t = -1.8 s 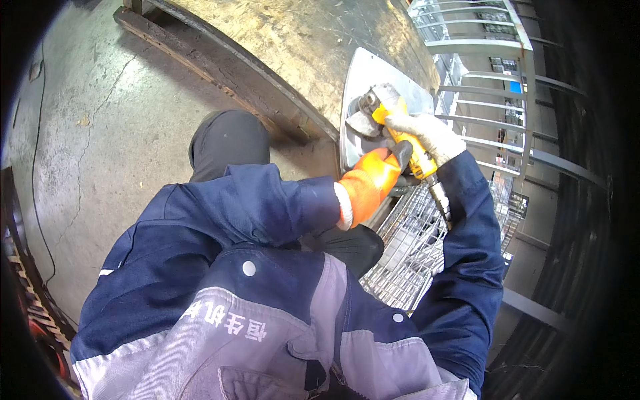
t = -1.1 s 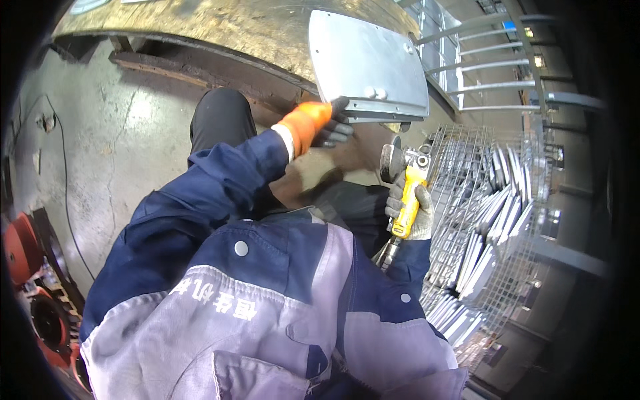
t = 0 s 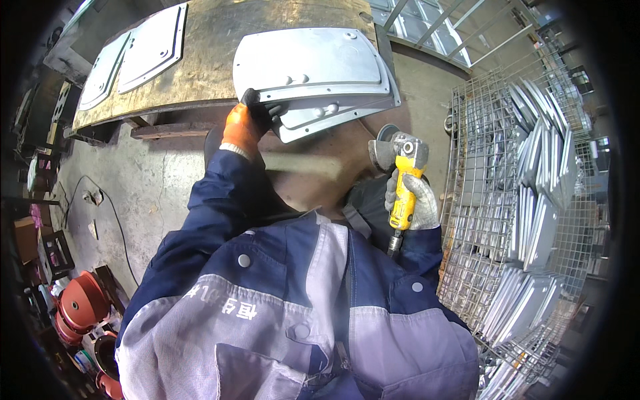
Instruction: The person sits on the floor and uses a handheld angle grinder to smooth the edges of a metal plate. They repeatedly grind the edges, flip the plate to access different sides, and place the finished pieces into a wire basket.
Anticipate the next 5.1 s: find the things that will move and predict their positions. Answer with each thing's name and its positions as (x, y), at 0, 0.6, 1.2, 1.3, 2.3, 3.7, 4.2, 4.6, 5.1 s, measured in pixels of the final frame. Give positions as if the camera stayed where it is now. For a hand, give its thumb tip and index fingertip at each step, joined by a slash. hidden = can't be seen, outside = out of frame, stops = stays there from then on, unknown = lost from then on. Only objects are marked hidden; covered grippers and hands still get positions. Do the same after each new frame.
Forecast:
yellow angle grinder: (406, 175) (389, 150) (338, 99) (340, 99) (430, 144) (418, 188) (377, 178) (387, 178) (344, 143)
silver metal plate: (312, 65) (306, 64) (302, 63) (303, 63) (314, 58) (299, 81) (300, 81) (290, 60) (291, 60)
left hand: (253, 92)/(269, 95) (241, 80)/(262, 90) (235, 87)/(261, 98) (235, 88)/(261, 98) (239, 79)/(254, 74) (219, 45)/(225, 47) (257, 135)/(273, 139) (257, 113)/(273, 108) (321, 182)/(331, 175)
right hand: (408, 177)/(398, 173) (380, 153)/(380, 150) (323, 101)/(328, 104) (326, 99)/(331, 105) (431, 142)/(419, 144) (424, 194)/(408, 186) (368, 190)/(369, 186) (375, 186)/(377, 183) (333, 154)/(333, 143)

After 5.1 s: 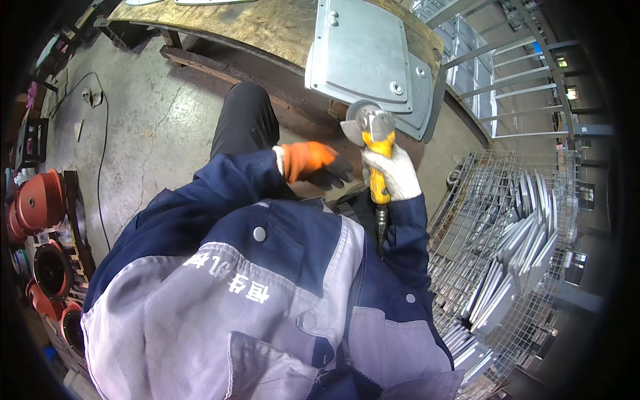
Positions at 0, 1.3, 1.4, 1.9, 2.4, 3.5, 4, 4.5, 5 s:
yellow angle grinder: (378, 150) (421, 133) (426, 135) (339, 127) (351, 133) (426, 188) (428, 190) (430, 193) (434, 212)
silver metal plate: (366, 55) (366, 55) (366, 55) (366, 55) (366, 55) (369, 53) (373, 43) (365, 34) (343, 83)
left hand: (337, 175)/(348, 173) (407, 170)/(415, 169) (409, 178)/(420, 173) (344, 163)/(351, 166) (350, 165)/(355, 172) (345, 114)/(339, 116) (362, 69)/(355, 67) (321, 22)/(325, 16) (288, 64)/(289, 46)
right hand: (365, 155)/(367, 145) (413, 130)/(411, 133) (419, 128)/(417, 132) (325, 137)/(335, 131) (336, 139)/(340, 134) (435, 191)/(422, 182) (436, 193)/(425, 183) (437, 195)/(426, 186) (441, 219)/(430, 203)

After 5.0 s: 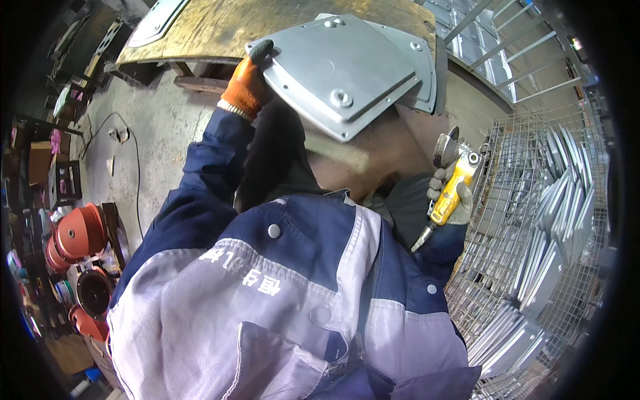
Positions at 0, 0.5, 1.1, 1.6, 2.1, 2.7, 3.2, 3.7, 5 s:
yellow angle grinder: (457, 180) (416, 168) (365, 143) (325, 92) (311, 85) (378, 154) (353, 155) (355, 135) (408, 115)
silver metal plate: (338, 72) (330, 57) (328, 60) (316, 46) (315, 41) (333, 59) (336, 60) (332, 64) (328, 64)
left hand: (282, 66)/(279, 50) (233, 53)/(280, 41) (241, 58)/(280, 43) (245, 53)/(288, 39) (248, 53)/(290, 41) (255, 56)/(283, 46) (286, 66)/(283, 56) (270, 53)/(276, 58) (257, 56)/(265, 60)
right hand: (465, 186)/(451, 171) (415, 182)/(407, 170) (355, 156)/(359, 148) (312, 100)/(322, 99) (294, 92)/(311, 93) (366, 171)/(372, 157) (336, 167)/(344, 153) (343, 151)/(347, 134) (396, 125)/(397, 117)

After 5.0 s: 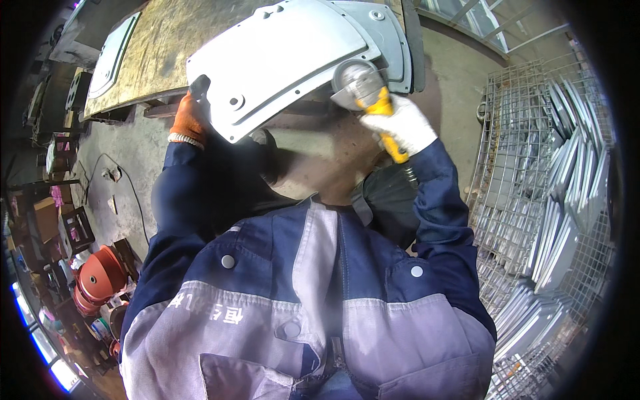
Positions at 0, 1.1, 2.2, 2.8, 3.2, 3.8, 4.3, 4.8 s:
yellow angle grinder: (376, 105) (292, 162) (407, 107) (418, 143) (431, 145) (446, 154) (443, 150) (441, 152)
silver metal plate: (280, 62) (276, 71) (282, 73) (285, 76) (286, 71) (282, 31) (275, 33) (266, 29)
left hand: (200, 80)/(211, 79) (201, 84)/(216, 79) (203, 85)/(217, 82) (204, 90)/(222, 97) (208, 93)/(226, 101) (187, 2)/outside (310, 69)/(329, 85) (301, 60)/(313, 70)
right hand: (363, 122)/(365, 109) (278, 177)/(289, 164) (396, 101)/(395, 108) (424, 147)/(410, 139) (438, 151)/(422, 140) (455, 157)/(439, 144) (451, 153)/(436, 142) (449, 154)/(435, 144)

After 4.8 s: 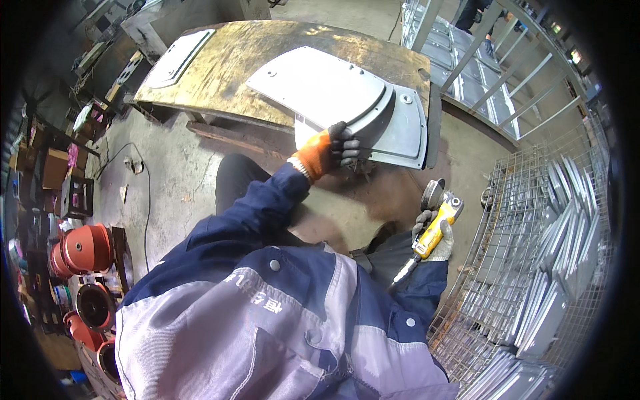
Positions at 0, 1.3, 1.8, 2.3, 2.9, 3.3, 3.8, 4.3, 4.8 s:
yellow angle grinder: (439, 220) (350, 175) (269, 147) (273, 152) (337, 177) (406, 189) (390, 189) (336, 193) (282, 191)
silver metal plate: (320, 90) (296, 109) (285, 94) (286, 98) (299, 109) (300, 109) (278, 106) (278, 117) (277, 116)
left hand: (342, 124)/(349, 134) (221, 125)/(265, 115) (221, 126)/(277, 112) (225, 125)/(279, 112) (222, 125)/(269, 112) (232, 121)/(251, 114) (221, 114)/(235, 112) (215, 115)/(229, 113) (217, 114)/(229, 116)
right hand: (446, 222)/(436, 213) (338, 192)/(343, 181) (256, 161)/(269, 157) (258, 166)/(274, 160) (323, 186)/(333, 184) (394, 193)/(398, 192) (380, 198)/(381, 195) (325, 209)/(330, 200) (269, 209)/(277, 195)

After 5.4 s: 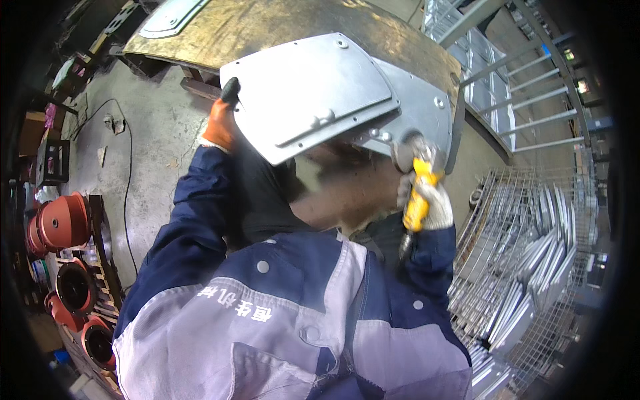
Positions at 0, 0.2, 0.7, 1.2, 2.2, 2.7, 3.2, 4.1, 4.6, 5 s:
yellow angle grinder: (421, 182) (433, 219) (459, 235) (459, 240) (442, 226) (369, 186) (357, 173) (433, 204) (367, 146) (376, 153)
silver metal plate: (306, 94) (302, 87) (247, 34) (226, 9) (257, 32) stops
left hand: (233, 92)/(245, 83) (231, 100)/(241, 86) (183, 69)/(195, 57) (206, 34)/(203, 31) (312, 99)/(318, 107) (290, 89)/(297, 100) (285, 89)/(293, 100) (317, 99)/(330, 113) (297, 94)/(319, 111) (315, 101)/(331, 119)
right hand: (417, 185)/(411, 175) (437, 230)/(428, 216) (462, 243)/(454, 228) (469, 243)/(463, 225) (443, 230)/(434, 220) (358, 197)/(363, 190) (344, 180)/(355, 171) (422, 205)/(424, 200) (351, 154)/(357, 153) (363, 161)/(372, 159)

